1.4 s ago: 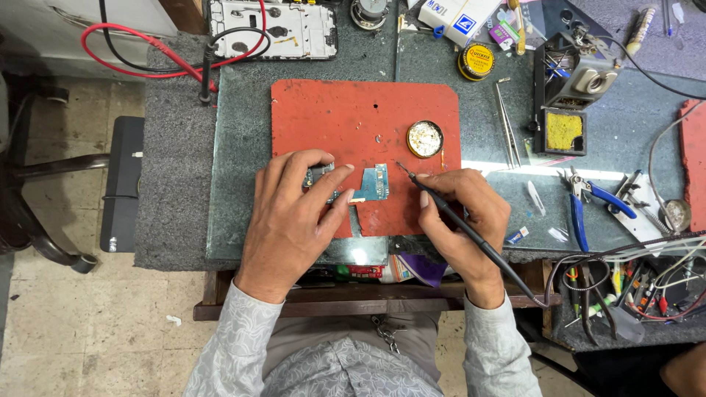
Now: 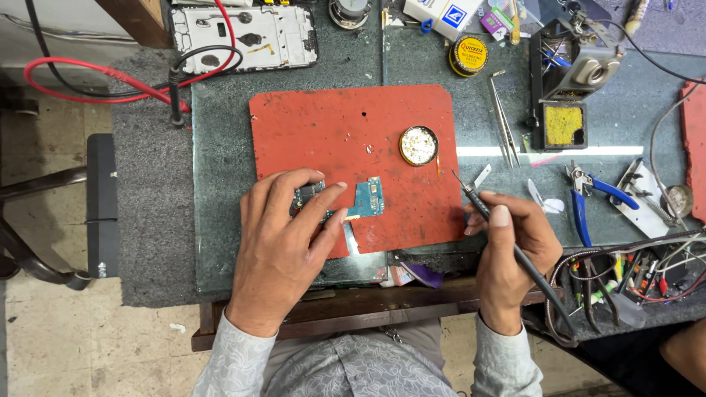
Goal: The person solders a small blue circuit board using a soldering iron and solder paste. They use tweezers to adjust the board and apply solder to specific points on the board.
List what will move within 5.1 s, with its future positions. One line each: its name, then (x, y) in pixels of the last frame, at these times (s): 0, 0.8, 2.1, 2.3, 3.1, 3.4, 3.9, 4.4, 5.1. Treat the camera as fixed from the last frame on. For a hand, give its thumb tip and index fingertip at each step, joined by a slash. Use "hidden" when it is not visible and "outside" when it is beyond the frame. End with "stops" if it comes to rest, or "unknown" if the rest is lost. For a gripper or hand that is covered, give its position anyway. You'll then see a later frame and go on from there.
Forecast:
black soldering iron: (514, 251) (461, 245) (456, 248) stops
left hand: (344, 220)/(340, 187) (354, 229)/(349, 188) (354, 229)/(354, 198) stops
right hand: (502, 204)/(493, 194) (413, 210)/(411, 196) (408, 209)/(409, 193) (406, 209)/(407, 193) (407, 207)/(406, 191) (407, 208)/(404, 193) (409, 207)/(406, 193) (403, 212)/(402, 196) (405, 211)/(404, 198)

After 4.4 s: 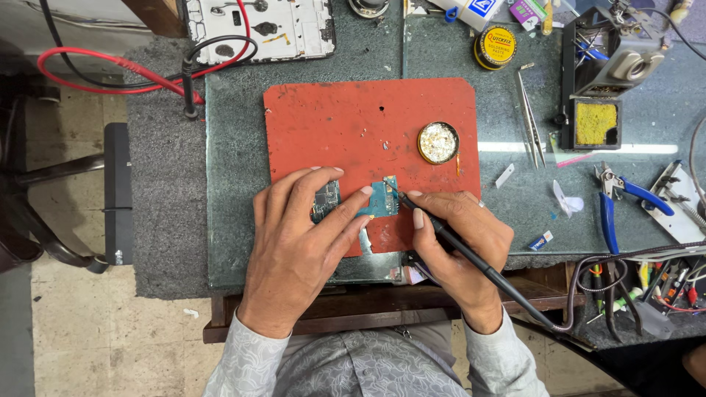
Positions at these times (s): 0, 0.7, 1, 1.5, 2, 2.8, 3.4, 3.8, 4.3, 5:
black soldering iron: (471, 256) (471, 255) (472, 255) (472, 256) (473, 254) (473, 254) (473, 252) (469, 255) (466, 256) (484, 243)
right hand: (418, 211)/(418, 195) (421, 211)/(420, 197) (421, 211)/(421, 197) (421, 211)/(420, 200) (421, 210)/(420, 198) (421, 211)/(418, 199) (426, 204)/(425, 191) (423, 206)/(421, 196) (419, 208)/(420, 196) (430, 201)/(433, 184)

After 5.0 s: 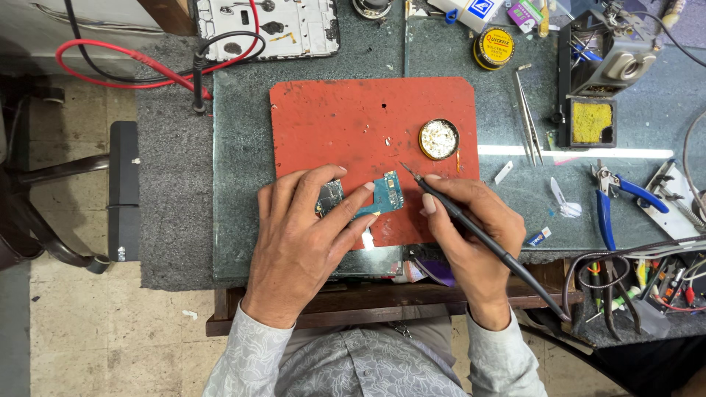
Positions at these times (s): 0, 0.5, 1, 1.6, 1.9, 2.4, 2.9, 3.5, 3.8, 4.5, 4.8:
right hand: (430, 197)/(434, 181) (426, 194)/(430, 187) (421, 196)/(428, 191) stops

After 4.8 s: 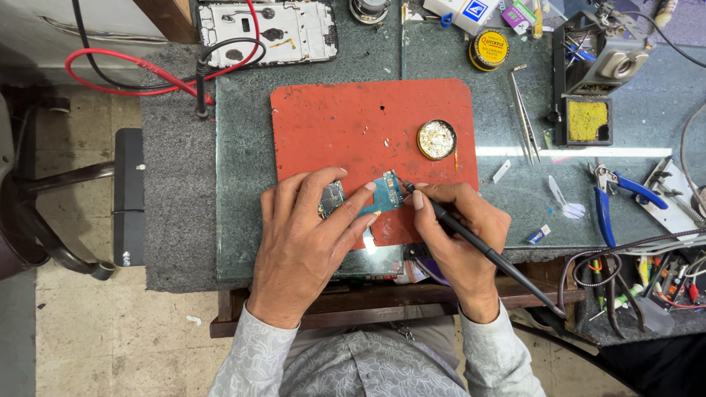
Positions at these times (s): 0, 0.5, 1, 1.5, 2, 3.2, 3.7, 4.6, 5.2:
black soldering iron: (477, 244) (477, 246) (482, 247) (483, 247) (484, 246) (506, 186) (497, 195) (501, 190) (506, 187)
right hand: (419, 195)/(423, 191) (419, 197)/(424, 195) (423, 197)/(430, 196) (423, 197)/(427, 196) (423, 196)/(428, 197) (466, 150)/(462, 152) (457, 154)/(456, 154) (457, 149)/(456, 149) (462, 147)/(460, 148)

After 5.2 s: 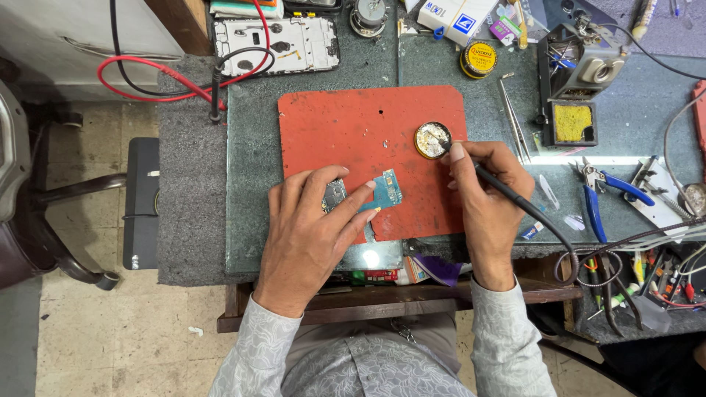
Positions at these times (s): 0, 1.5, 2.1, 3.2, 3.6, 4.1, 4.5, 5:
black soldering iron: (500, 186) (500, 192) (490, 237) (479, 238) stops
right hand: (457, 149)/(455, 150) (456, 151)/(453, 153) (429, 193)/(435, 195) (421, 195)/(428, 194) stops

